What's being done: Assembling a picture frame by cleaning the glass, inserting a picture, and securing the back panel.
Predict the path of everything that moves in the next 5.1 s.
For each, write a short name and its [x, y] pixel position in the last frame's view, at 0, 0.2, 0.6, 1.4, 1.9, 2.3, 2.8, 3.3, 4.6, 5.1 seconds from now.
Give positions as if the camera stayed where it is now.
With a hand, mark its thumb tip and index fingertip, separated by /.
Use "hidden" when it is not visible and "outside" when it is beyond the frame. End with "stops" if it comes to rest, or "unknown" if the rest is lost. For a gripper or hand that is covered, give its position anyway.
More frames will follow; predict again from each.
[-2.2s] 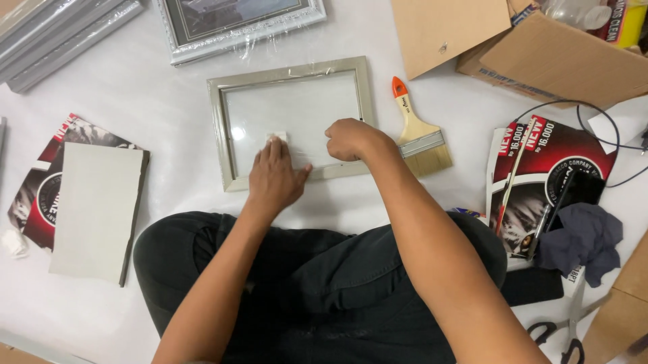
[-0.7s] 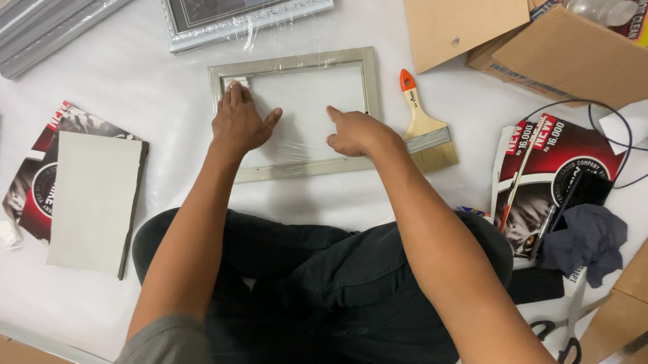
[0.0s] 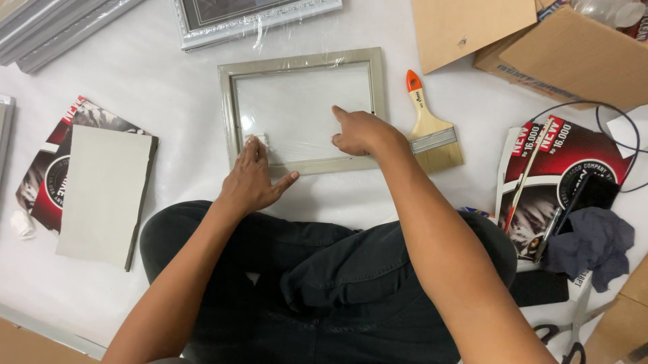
beige picture frame with glass: [303, 113] [303, 113] [303, 113] [303, 113] [282, 122] [259, 129] [264, 132] [265, 129] [288, 123] [311, 122]
folded white tissue: [256, 143] [252, 107] [247, 84] [308, 140] [318, 133] [323, 142] [266, 167] [275, 164] [272, 104] [309, 89]
left hand: [297, 170]/[261, 146] [298, 139]/[254, 111] [300, 117]/[255, 93] [255, 108]/[249, 100] [220, 88]/[205, 77] [189, 80]/[192, 81] [194, 80]/[203, 95] [194, 78]/[204, 96] [221, 83]/[211, 77] [248, 102]/[241, 101]
right hand: [340, 139]/[340, 111] [342, 139]/[340, 109] [342, 137]/[341, 110] [336, 128]/[334, 116] [329, 153]/[320, 142] [323, 149]/[321, 141] [267, 171]/[265, 172] [277, 164]/[275, 167] [269, 133]/[268, 106] [300, 126]/[308, 90]

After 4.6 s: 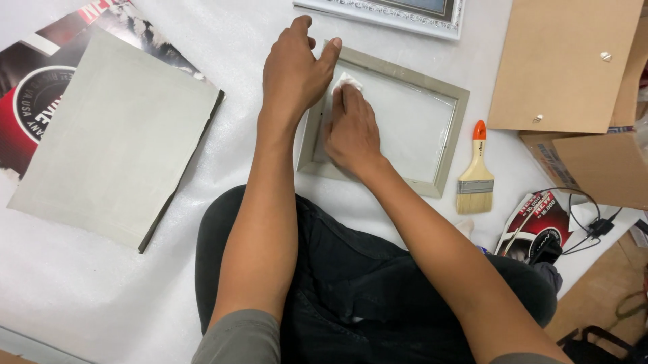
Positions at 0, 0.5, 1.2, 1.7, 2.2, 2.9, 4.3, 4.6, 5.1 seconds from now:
beige picture frame with glass: [384, 121] [379, 123] [376, 119] [375, 121] [374, 120] [373, 118] [371, 121] stops
folded white tissue: [347, 86] [381, 87] [385, 89] [392, 88] [377, 98] [416, 144] [407, 155] [416, 158] [402, 157]
left hand: [334, 43]/[306, 22] [325, 72]/[304, 63] [310, 89]/[302, 71] [317, 96]/[302, 69] [311, 96]/[300, 67] [305, 89]/[302, 66] [314, 118]/[292, 99] stops
right hand: [332, 116]/[341, 86] [358, 119]/[379, 87] [367, 117]/[378, 92] [379, 126]/[387, 93] [357, 129]/[369, 102] [393, 175]/[410, 144] [420, 144]/[431, 134] [387, 167]/[398, 152] [398, 182]/[408, 156]

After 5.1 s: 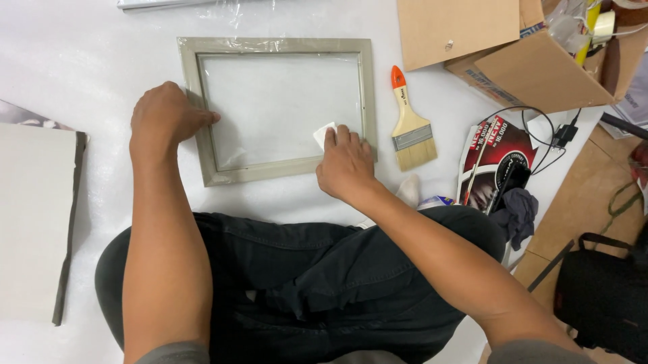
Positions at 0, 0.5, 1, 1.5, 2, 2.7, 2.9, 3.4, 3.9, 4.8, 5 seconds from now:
folded white tissue: [326, 135] [349, 130] [353, 125] [355, 125] [339, 136] [339, 136] [339, 136] [339, 136] [333, 129] [299, 151] [300, 141]
left hand: [215, 127]/[184, 113] [214, 124]/[183, 112] [216, 125]/[182, 111] [214, 127]/[183, 111] [213, 122]/[188, 115] [213, 113]/[186, 107] [214, 114]/[187, 106] [214, 117]/[185, 107] [216, 115]/[187, 107] [221, 80]/[187, 86] [220, 76]/[188, 85]
right hand: [326, 164]/[333, 132] [343, 163]/[359, 128] [348, 155]/[362, 119] [361, 151]/[366, 119] [358, 154]/[343, 117] [366, 111]/[375, 115] [366, 113]/[376, 115] [366, 120]/[378, 122] [341, 142]/[336, 131] [303, 162]/[296, 160] [304, 153]/[297, 147]

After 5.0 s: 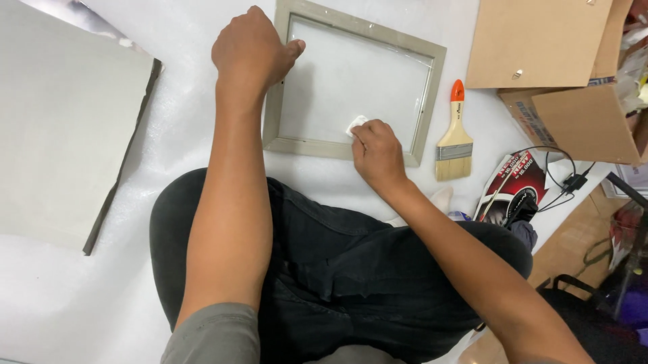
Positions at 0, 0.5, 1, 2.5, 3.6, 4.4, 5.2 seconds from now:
folded white tissue: [357, 126] [359, 117] [307, 106] [323, 47] [389, 77] [356, 97] [321, 112]
left hand: [298, 43]/[263, 42] [286, 53]/[260, 38] [266, 57]/[266, 57] [268, 60]/[251, 38] [276, 75]/[259, 39] [278, 77]/[256, 35] [278, 80]/[256, 37]
right hand: [358, 139]/[352, 131] [320, 140]/[352, 118] [281, 146]/[298, 113] [307, 85]/[316, 52] [374, 106]/[388, 79] [347, 133]/[354, 98] [334, 149]/[316, 116]

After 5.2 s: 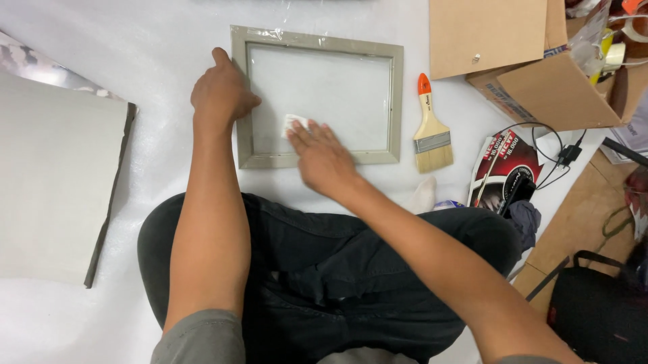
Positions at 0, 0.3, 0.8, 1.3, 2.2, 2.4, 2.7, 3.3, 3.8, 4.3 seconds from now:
folded white tissue: [295, 125] [334, 126] [277, 138] [262, 147] [371, 137] [374, 136] [385, 129] [378, 120] [315, 139] [368, 105]
right hand: [312, 157]/[291, 130] [341, 140]/[334, 135] [279, 140]/[271, 141] [266, 150]/[270, 142] [375, 140]/[380, 136] [353, 151]/[372, 142] [357, 144]/[377, 137] [357, 140]/[371, 123] [307, 166]/[313, 136] [344, 128]/[365, 106]

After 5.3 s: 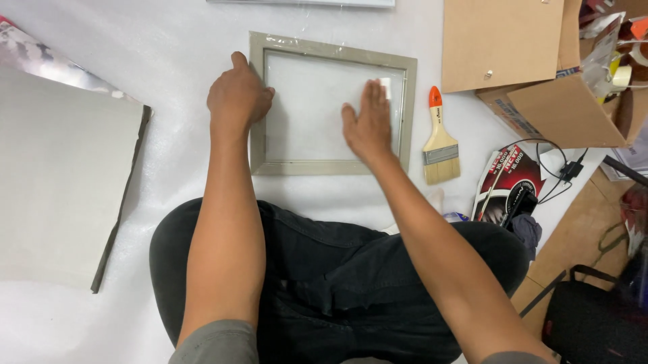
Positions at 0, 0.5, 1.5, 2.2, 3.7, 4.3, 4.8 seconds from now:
folded white tissue: [384, 88] [326, 76] [386, 82] [388, 73] [338, 136] [393, 124] [437, 114]
left hand: [267, 90]/[241, 71] [268, 97]/[244, 73] [277, 97]/[247, 72] [270, 97]/[245, 71] [258, 104]/[240, 75] [264, 103]/[243, 77] [264, 100]/[236, 77]
right hand: [348, 102]/[374, 79] [311, 119]/[318, 82] [384, 93]/[382, 83] [369, 91]/[388, 71] [346, 139]/[339, 135] [418, 123]/[425, 109] [392, 124]/[405, 112]

